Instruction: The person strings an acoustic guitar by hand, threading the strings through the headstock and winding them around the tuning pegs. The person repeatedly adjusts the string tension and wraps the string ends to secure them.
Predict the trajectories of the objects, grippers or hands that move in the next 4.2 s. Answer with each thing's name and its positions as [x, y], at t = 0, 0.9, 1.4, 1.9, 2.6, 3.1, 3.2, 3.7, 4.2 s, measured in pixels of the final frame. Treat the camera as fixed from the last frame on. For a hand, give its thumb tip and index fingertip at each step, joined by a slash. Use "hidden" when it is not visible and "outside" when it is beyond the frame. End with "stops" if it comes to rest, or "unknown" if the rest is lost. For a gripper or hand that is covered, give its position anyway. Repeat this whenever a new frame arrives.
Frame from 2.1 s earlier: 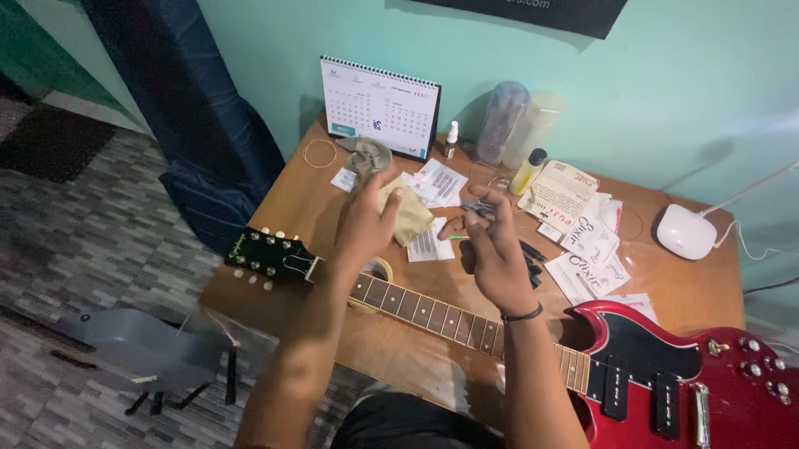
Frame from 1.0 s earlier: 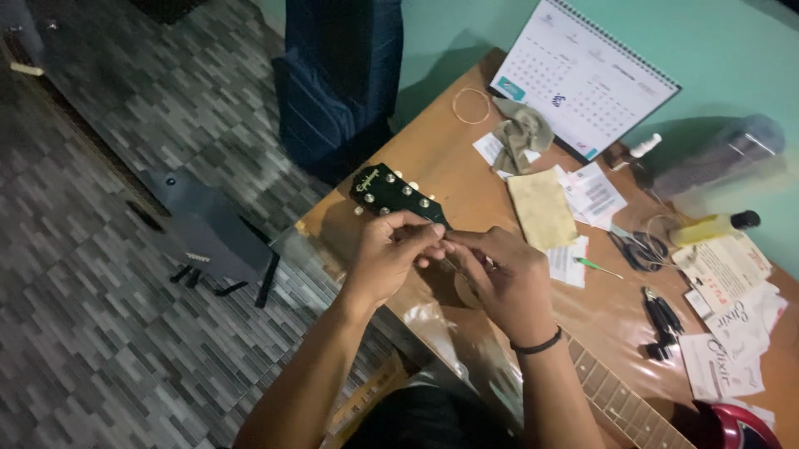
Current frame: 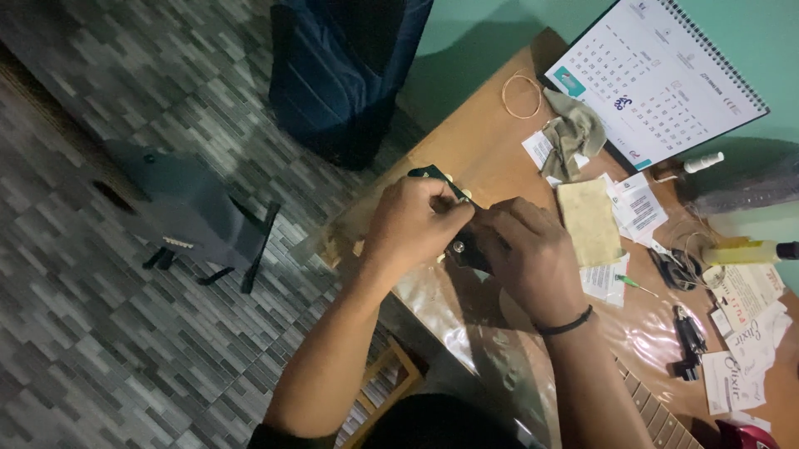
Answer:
left hand: [482, 204]/[457, 224] [419, 150]/[421, 150] [436, 191]/[440, 181] [450, 207]/[450, 205] [435, 202]/[444, 193] [437, 203]/[460, 192] stops
right hand: [476, 221]/[476, 227] [469, 219]/[469, 216] [470, 214]/[468, 210] [472, 216]/[465, 211] [470, 218]/[468, 214] [470, 215]/[479, 217] [471, 212]/[475, 217] [473, 213]/[478, 213] [472, 215]/[482, 218]

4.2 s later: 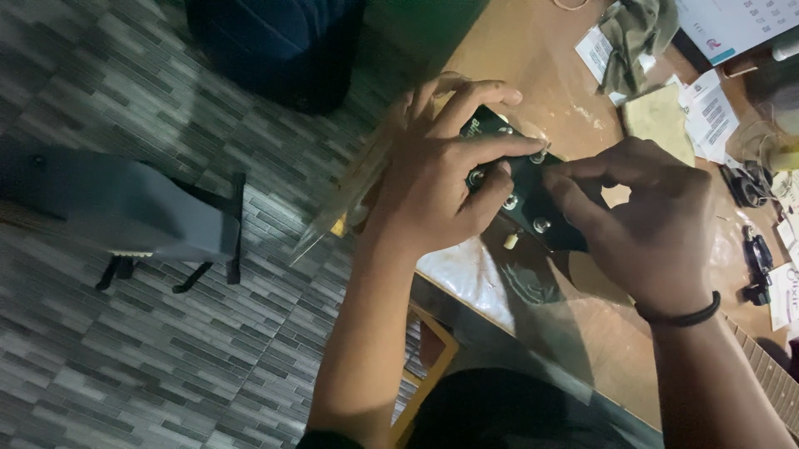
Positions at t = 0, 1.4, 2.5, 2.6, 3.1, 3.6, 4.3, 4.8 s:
thin metal guitar string: [549, 171] [548, 163] [603, 206] [601, 204] [635, 215] [623, 212] [577, 210] [617, 220]
left hand: [504, 166]/[542, 145] [509, 169]/[538, 139] [677, 290]/[668, 248] [685, 306]/[664, 247] [718, 287]/[705, 252] [660, 282]/[651, 222] [591, 193]/[572, 198] [667, 227]/[634, 226]
right hand: [551, 174]/[564, 175] [551, 166]/[555, 165] [546, 153]/[560, 158] [547, 151]/[556, 155] [580, 155]/[584, 155] [578, 167]/[582, 148] [540, 145]/[544, 144] [564, 144]/[558, 145]

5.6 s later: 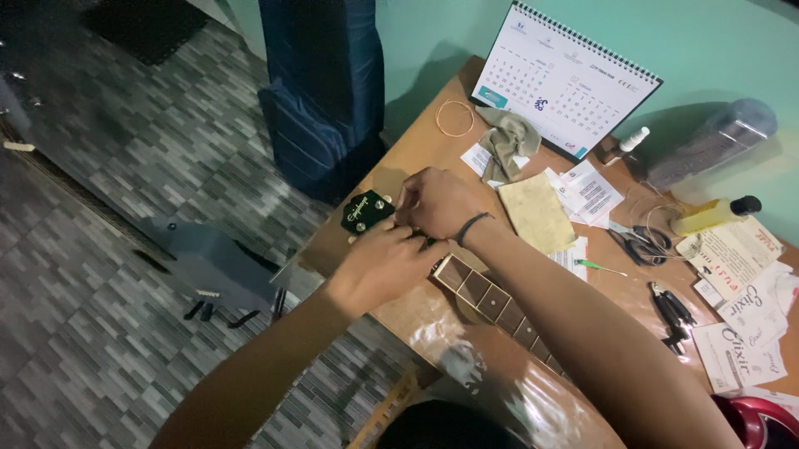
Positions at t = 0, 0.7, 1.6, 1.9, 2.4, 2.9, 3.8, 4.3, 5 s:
thin metal guitar string: [437, 261] hidden hidden hidden [435, 261] [433, 260] [424, 244] stops
left hand: [431, 260]/[438, 251] [440, 253]/[437, 255] [433, 251]/[427, 254] [434, 249]/[430, 250] [429, 236]/[422, 244] [421, 240]/[425, 241] [412, 241]/[412, 235] [409, 238]/[411, 231] [407, 235]/[411, 225]

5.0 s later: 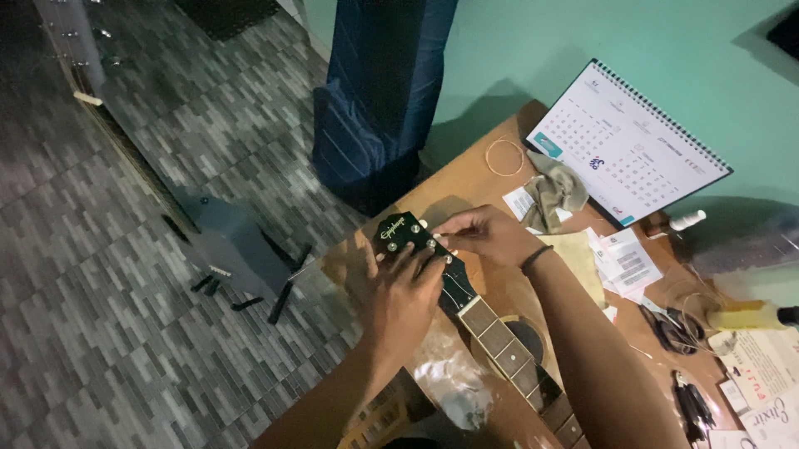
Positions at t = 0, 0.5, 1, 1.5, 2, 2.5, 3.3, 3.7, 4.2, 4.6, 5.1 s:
right hand: [439, 243]/[431, 238] [427, 227]/[441, 250] [443, 236]/[438, 235] [437, 239]/[434, 243] [433, 233]/[439, 237] [440, 238]/[434, 231] [444, 240]/[440, 237] [441, 227]/[440, 240] [437, 232]/[438, 239] [437, 243]/[431, 233] [439, 234]/[439, 240]

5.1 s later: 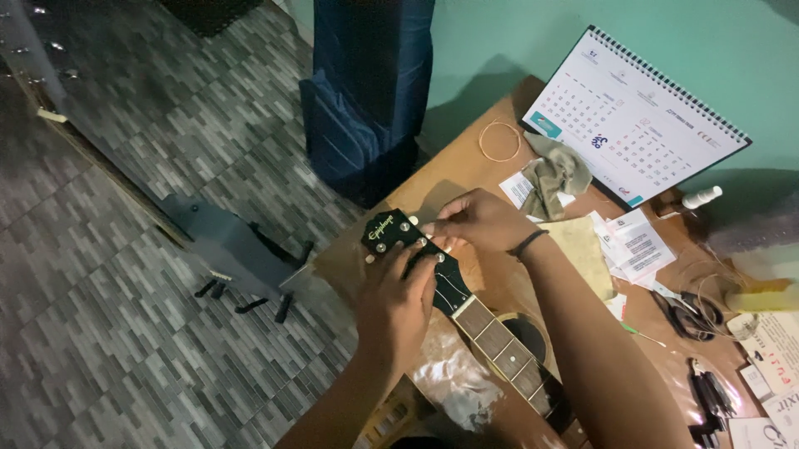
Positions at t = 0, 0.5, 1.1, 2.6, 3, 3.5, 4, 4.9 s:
right hand: [427, 233]/[429, 238] [441, 249]/[430, 239] [426, 219]/[442, 247] [434, 233]/[433, 240] [433, 236]/[425, 227] [427, 231]/[426, 234] [434, 233]/[429, 233] [438, 241]/[425, 235]

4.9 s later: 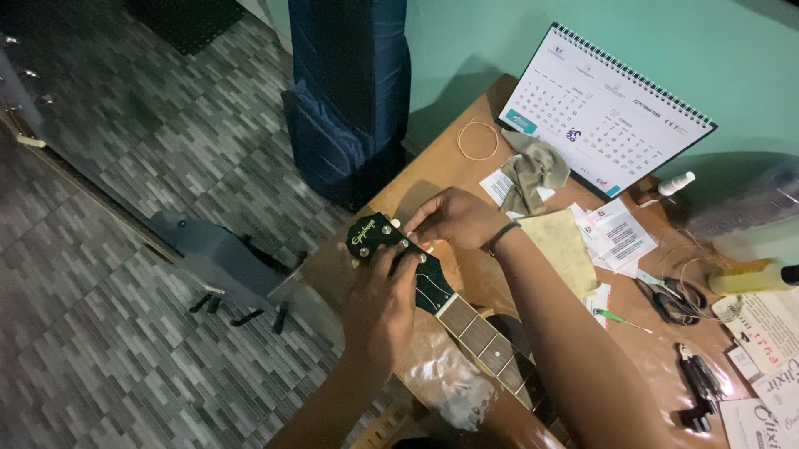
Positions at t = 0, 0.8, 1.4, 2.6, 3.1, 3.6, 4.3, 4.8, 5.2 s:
left hand: [413, 270]/[419, 259] [422, 285]/[396, 267] [428, 294]/[395, 269] [427, 292]/[392, 270] [426, 289]/[392, 268] [424, 289]/[390, 264] [424, 287]/[386, 262] [423, 284]/[385, 261] [422, 280]/[384, 253]
right hand: [419, 241]/[406, 236] [418, 243]/[402, 237] [414, 235]/[407, 234] [419, 243]/[402, 229] [406, 233]/[416, 243] [410, 232]/[411, 234] [407, 235]/[407, 235] [408, 238]/[409, 231] [400, 231]/[413, 236]

